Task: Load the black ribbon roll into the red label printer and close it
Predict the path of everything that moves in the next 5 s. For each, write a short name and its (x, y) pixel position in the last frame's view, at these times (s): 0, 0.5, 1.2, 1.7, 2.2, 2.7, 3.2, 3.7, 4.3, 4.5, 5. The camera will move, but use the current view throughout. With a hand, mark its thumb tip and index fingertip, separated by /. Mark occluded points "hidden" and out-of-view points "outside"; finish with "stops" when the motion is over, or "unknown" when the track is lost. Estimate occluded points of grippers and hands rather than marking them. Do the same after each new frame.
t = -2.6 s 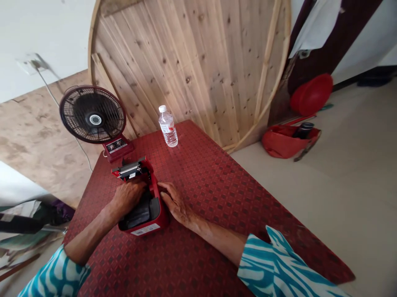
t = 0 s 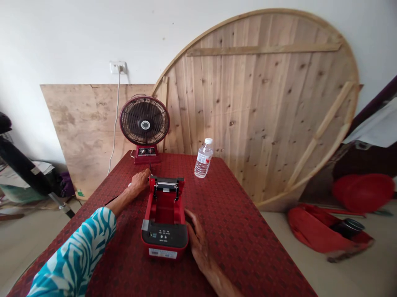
black ribbon roll: hidden (135, 175) (138, 209) (162, 212) (161, 211) (165, 215) (168, 216) (165, 211) hidden hidden hidden
right hand: (187, 220)/(182, 210) (186, 219)/(182, 209) (186, 220)/(181, 209) (187, 220)/(181, 208) (186, 220)/(181, 208) (186, 221)/(181, 208) (186, 220)/(181, 208) (190, 193)/(184, 184) (193, 207)/(183, 209) (193, 216)/(183, 216) (189, 225)/(181, 220)

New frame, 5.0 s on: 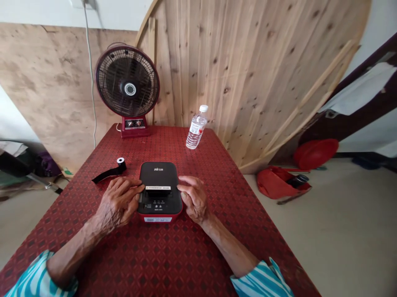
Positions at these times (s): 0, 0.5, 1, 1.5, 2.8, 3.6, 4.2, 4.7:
black ribbon roll: (122, 165) (122, 165) (122, 165) (122, 165) (122, 165) (122, 165) (121, 168) (158, 183)
black ribbon roll: hidden hidden (159, 188) (159, 188) (123, 146) (138, 159) stops
left hand: (136, 196)/(146, 190) (141, 194)/(141, 178) (142, 195)/(142, 178) (140, 193)/(141, 178) (127, 147)/(125, 139) (117, 165)/(122, 161) (121, 172)/(126, 166) (158, 186)/(162, 182)
right hand: (184, 194)/(175, 190) (183, 188)/(177, 179) (182, 189)/(177, 179) (182, 189)/(177, 179) (182, 188)/(176, 178) stops

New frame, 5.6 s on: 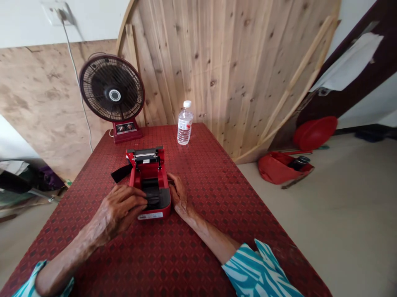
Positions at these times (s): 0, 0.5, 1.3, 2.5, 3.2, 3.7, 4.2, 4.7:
left hand: (143, 204)/(147, 204) (143, 213)/(150, 212) (126, 196)/(132, 187) (129, 193)/(132, 178) (131, 195)/(135, 178) (131, 188)/(133, 175) (150, 181)/(156, 178) (149, 182)/(156, 177)
right hand: (170, 183)/(165, 174) (175, 160)/(171, 154) (168, 176)/(166, 174) (171, 180)/(167, 173) stops

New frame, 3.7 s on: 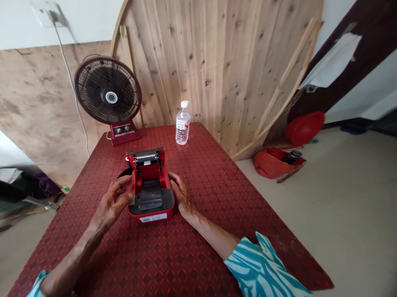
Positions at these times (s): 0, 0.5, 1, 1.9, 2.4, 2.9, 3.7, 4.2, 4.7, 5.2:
black ribbon roll: (151, 186) (150, 184) (152, 182) (114, 172) stops
black ribbon roll: (128, 163) hidden hidden hidden hidden (100, 164) (148, 185) stops
left hand: (133, 192)/(134, 178) (152, 183)/(157, 180) (151, 184)/(158, 179) (116, 170)/(113, 168) (128, 163)/(130, 158) (102, 163)/(102, 159) (151, 185)/(151, 183) (127, 193)/(131, 193) (132, 192)/(135, 202) (128, 190)/(135, 184)

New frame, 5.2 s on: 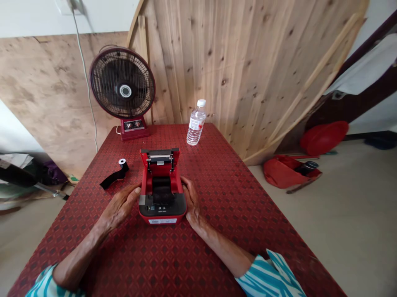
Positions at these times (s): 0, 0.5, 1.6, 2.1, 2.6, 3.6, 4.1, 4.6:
left hand: (138, 188)/(145, 183) (141, 187)/(143, 177) (154, 220)/(161, 214) (147, 218)/(148, 193) (137, 205)/(142, 190) (143, 196)/(142, 182) (141, 198)/(143, 182) (142, 199)/(144, 183)
right hand: (184, 185)/(178, 177) (186, 175)/(181, 167) (190, 155)/(178, 161) (189, 189)/(179, 189) (188, 192)/(179, 191) (189, 194)/(180, 191) (191, 194)/(184, 183) (189, 190)/(182, 182)

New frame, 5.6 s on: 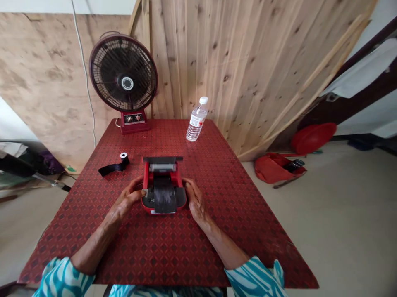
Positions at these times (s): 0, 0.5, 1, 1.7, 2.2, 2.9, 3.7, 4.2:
black ribbon roll: (125, 159) (125, 159) (125, 159) (125, 159) (125, 159) (125, 159) (111, 164) (140, 185)
black ribbon roll: (163, 181) (163, 181) (160, 179) (161, 177) (137, 148) (134, 156) stops
left hand: (145, 191)/(148, 177) (145, 186)/(145, 173) (163, 178)/(166, 177) (163, 181)/(169, 174) (138, 153)/(139, 139) (121, 151)/(123, 146) (110, 161)/(118, 161) (144, 184)/(151, 178)

